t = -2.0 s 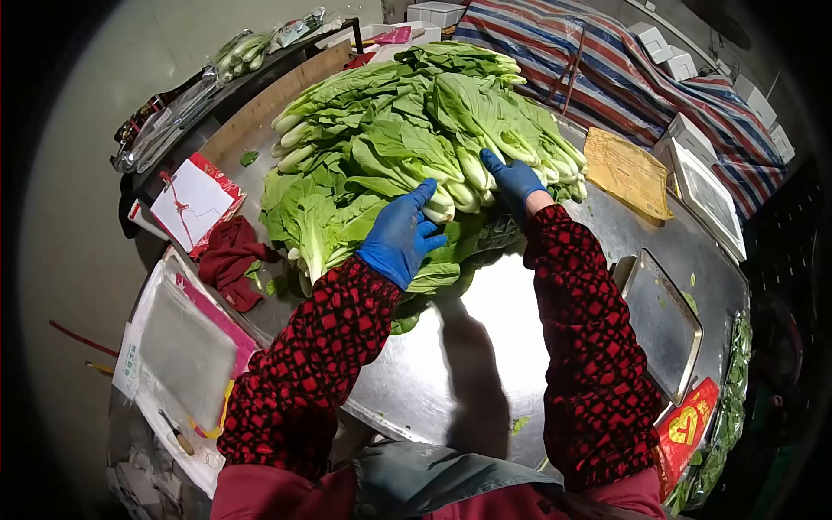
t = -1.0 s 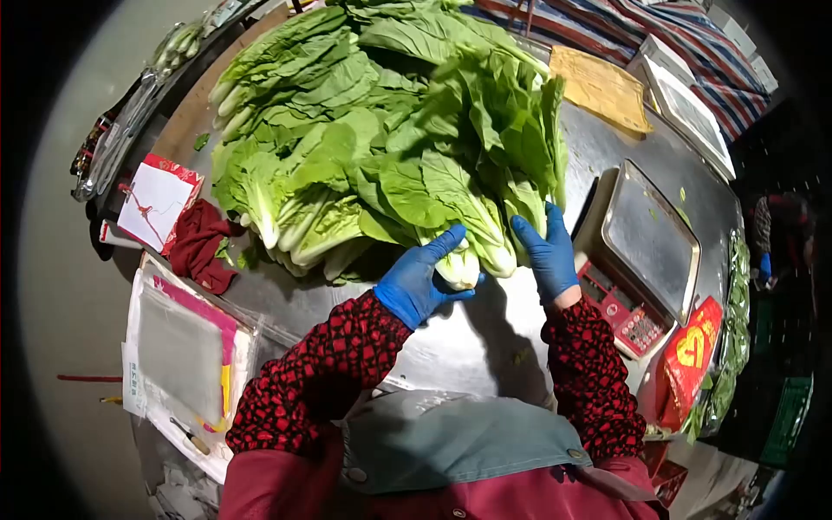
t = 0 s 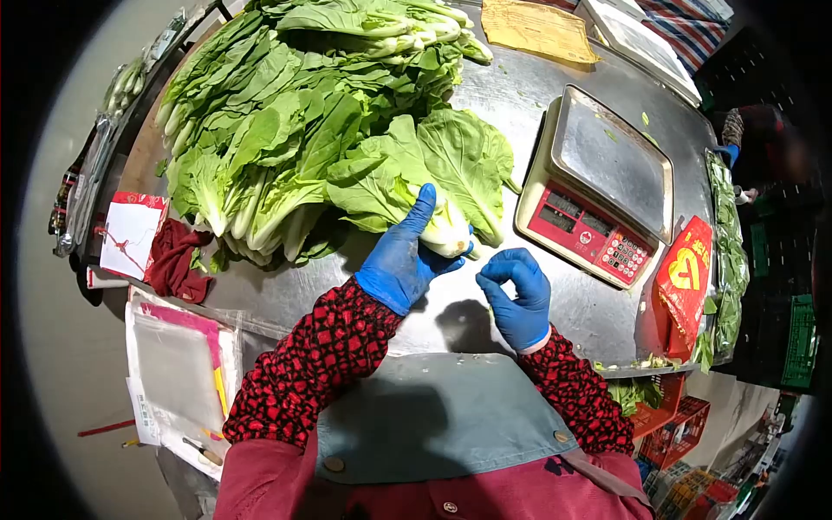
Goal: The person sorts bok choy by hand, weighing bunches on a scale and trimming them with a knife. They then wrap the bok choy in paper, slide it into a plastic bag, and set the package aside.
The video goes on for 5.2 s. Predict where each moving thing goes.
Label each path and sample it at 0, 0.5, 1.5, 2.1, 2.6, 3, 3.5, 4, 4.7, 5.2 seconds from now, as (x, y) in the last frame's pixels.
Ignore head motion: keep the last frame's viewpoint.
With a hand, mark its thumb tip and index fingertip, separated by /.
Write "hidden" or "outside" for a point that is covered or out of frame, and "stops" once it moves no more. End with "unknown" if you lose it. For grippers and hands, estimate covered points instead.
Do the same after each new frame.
bok choy bunch: (397, 195) (412, 189) (342, 232) (189, 500) outside outside (191, 507) (172, 440) (363, 279) (456, 260)
small knife with wooden handle: (204, 451) (204, 451) (204, 451) (204, 451) (204, 451) (196, 451) (175, 459) (250, 327) (433, 350) (433, 350)
left hand: (429, 195)/(447, 204) (472, 255)/(468, 250) (384, 319)/(390, 287) (188, 494)/(182, 472) outside/(196, 509) outside/(199, 514) (180, 494)/(176, 485) (165, 429)/(169, 415) (435, 363)/(430, 341) (464, 302)/(476, 298)
right hand: (481, 278)/(487, 273) (479, 260)/(479, 254) (466, 312)/(466, 297) (233, 432)/(229, 428) (205, 451)/(200, 443) (206, 464)/(199, 451) (189, 467)/(166, 474) (272, 365)/(242, 352) (450, 372)/(468, 311) (507, 304)/(501, 287)

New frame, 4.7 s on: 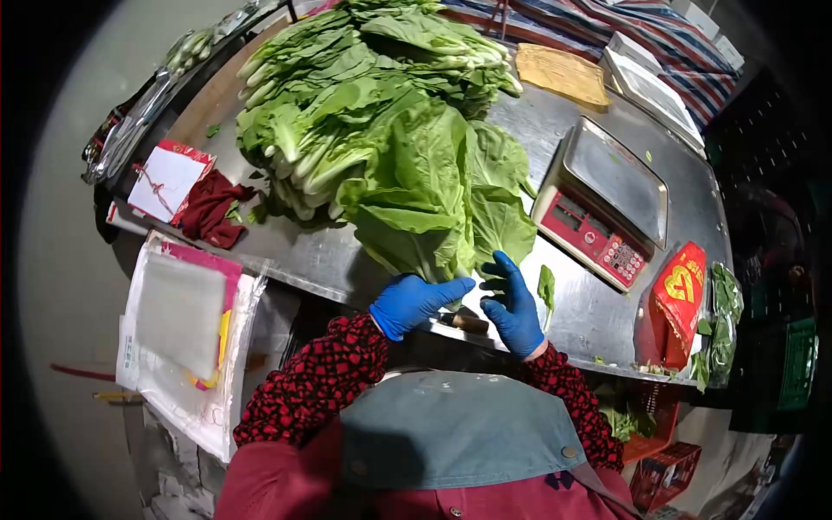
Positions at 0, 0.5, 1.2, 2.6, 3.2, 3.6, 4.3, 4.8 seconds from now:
bok choy bunch: (416, 208) (481, 237) (421, 191) (430, 195) (420, 203) stops
large bok choy leaf: (502, 224) (499, 232) (496, 244) (650, 293) stops
left hand: (467, 285)/(459, 279) (484, 273)/(493, 275) (427, 233)/(438, 233) (448, 240)/(463, 246) (425, 249)/(436, 251) (437, 256)/(440, 256) (426, 249)/(439, 245) (441, 241)/(448, 242)
right hand: (475, 306)/(494, 257) (522, 273)/(517, 263) (518, 291)/(530, 276) (462, 277)/(458, 252) (517, 234)/(507, 234) (545, 231)/(545, 218) (504, 206)/(515, 184) (483, 233)/(485, 214)

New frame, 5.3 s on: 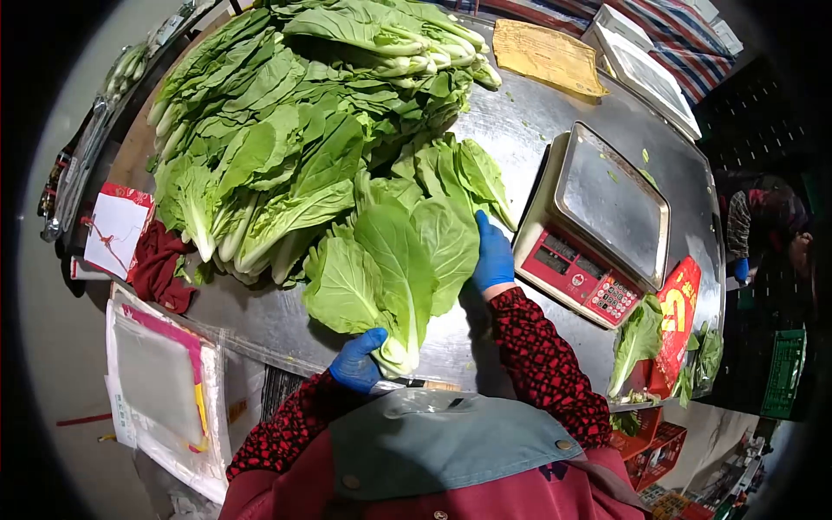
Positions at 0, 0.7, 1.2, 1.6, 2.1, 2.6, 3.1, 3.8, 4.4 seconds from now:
bok choy bunch: (390, 273) (385, 264) (464, 298) (680, 166) (629, 185) (624, 191) stops
bok choy bunch: (449, 175) (531, 245) hidden hidden hidden hidden hidden hidden hidden
bok choy head: hidden hidden hidden hidden hidden (351, 19) (335, 16) (431, 165) (432, 188)
left hand: (378, 330)/(398, 311) (405, 330)/(414, 316) (490, 383)/(498, 349) (673, 243)/(668, 213) (629, 224)/(586, 178) (463, 156)/(470, 140) (378, 161)/(385, 150) (412, 222)/(426, 204) (430, 240)/(426, 220)
right hand: (462, 249)/(477, 215) (486, 331)/(486, 288) (491, 331)/(481, 312) (647, 279)/(679, 260) (630, 249)/(653, 231) (495, 131)/(501, 98) (395, 55)/(392, 25) (447, 231)/(453, 206) (489, 243)/(485, 236)

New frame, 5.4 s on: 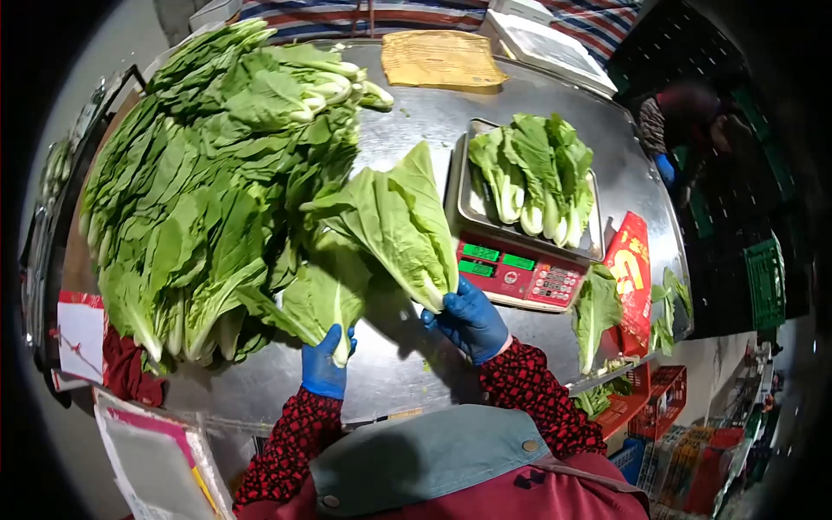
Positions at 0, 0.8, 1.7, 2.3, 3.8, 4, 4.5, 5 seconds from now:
red and yellow wrapping sheet: (629, 277) (629, 277) (629, 277) (629, 277) (631, 279) (628, 276) (500, 323) (442, 330)
bok choy head: (397, 227) (555, 175) (555, 175) (547, 163) hidden hidden hidden hidden
small bok choy stalk: (322, 296) (344, 296) (340, 307) (352, 304) (314, 304) (305, 307) (292, 326) (292, 326)
left hand: (335, 327)/(329, 313) (345, 334)/(341, 320) (337, 341)/(338, 332) (349, 342)/(350, 328) (303, 347)/(289, 325) (288, 347)/(273, 328) (408, 451)/(405, 439) (394, 351)/(386, 331)
right hand: (456, 295)/(431, 269) (565, 262)/(571, 252) (531, 339)/(537, 328) (555, 213)/(564, 212) (642, 342)/(630, 349) (651, 326)/(645, 328) (449, 400)/(435, 380) (556, 280)/(576, 257)

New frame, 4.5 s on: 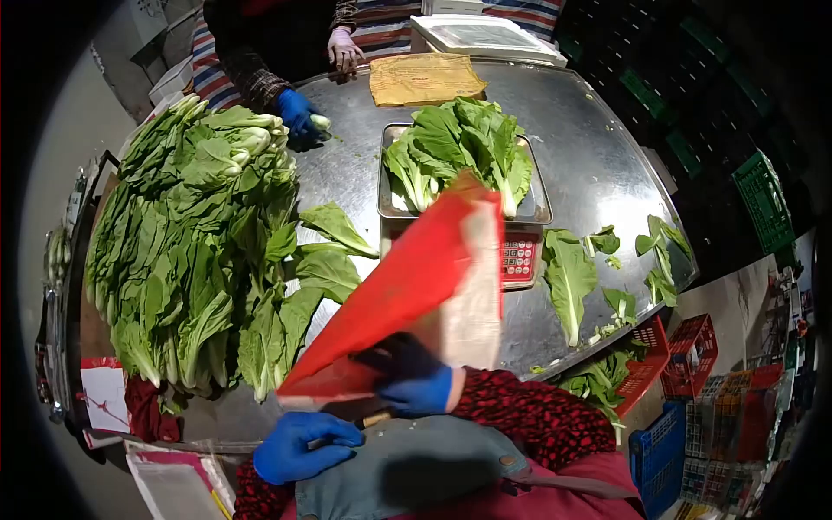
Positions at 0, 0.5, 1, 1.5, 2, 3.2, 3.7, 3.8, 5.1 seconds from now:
bok choy bunch: (458, 156) (458, 156) (455, 153) (381, 225) (364, 323) hidden hidden hidden hidden
red and yellow wrapping sheet: (416, 305) (372, 324) (362, 360) (362, 360) (362, 360) (383, 382) (375, 407) (368, 430) outside
left hand: (343, 438)/(344, 428) (337, 351)/(333, 336) (446, 148)/(443, 153) (373, 271)/(363, 252) (367, 359)/(346, 346) (386, 403)/(373, 360) (381, 409)/(376, 378) (380, 421)/(377, 392) (199, 508)/(200, 507)
right hand: (389, 389)/(370, 371) (480, 251)/(498, 223) (475, 150)/(489, 142) (387, 292)/(388, 248) (433, 357)/(432, 317) (378, 352)/(381, 343) (388, 355)/(386, 353) (389, 372)/(382, 370) (271, 516)/(241, 499)

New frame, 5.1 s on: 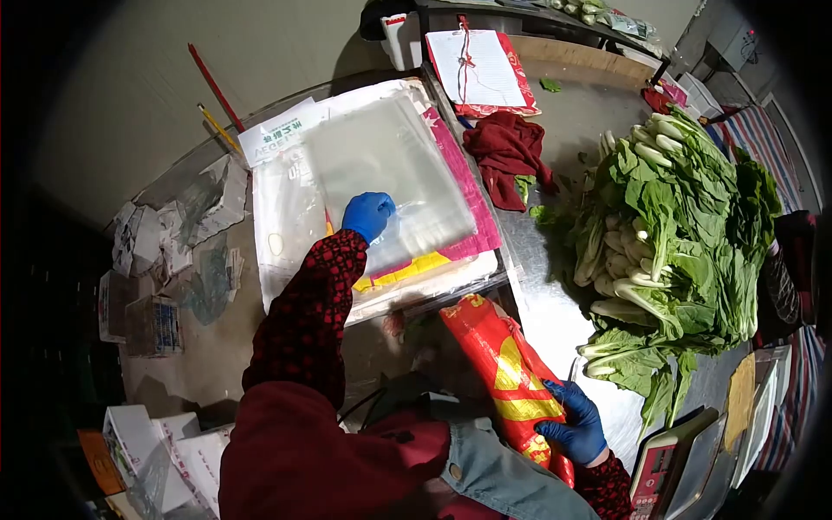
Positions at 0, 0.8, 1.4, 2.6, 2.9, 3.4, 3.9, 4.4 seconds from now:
bok choy bunch: hidden hidden hidden hidden hidden hidden (684, 497) (702, 483)
red and yellow wrapping sheet: (510, 377) (468, 314) (450, 311) (472, 277) (526, 251) (689, 417) (700, 517) (712, 509)
clear plastic bag: (387, 182) (384, 183) (386, 185) (442, 229) (510, 210) (663, 371) (668, 504) (678, 488)
left hand: (390, 211)/(388, 210) (390, 221)/(387, 219) (389, 218)/(390, 217) (448, 252)/(452, 247) (514, 335)/(518, 318) (620, 443)/(624, 433) (689, 467)/(664, 489) (707, 449)/(689, 468)
right hand: (534, 432)/(544, 388) (503, 357)/(513, 306) (492, 354)/(497, 303) (494, 317)/(514, 248) (526, 306)/(590, 259) (635, 435)/(664, 431) (714, 505)/(709, 491) (692, 516)/(712, 497)

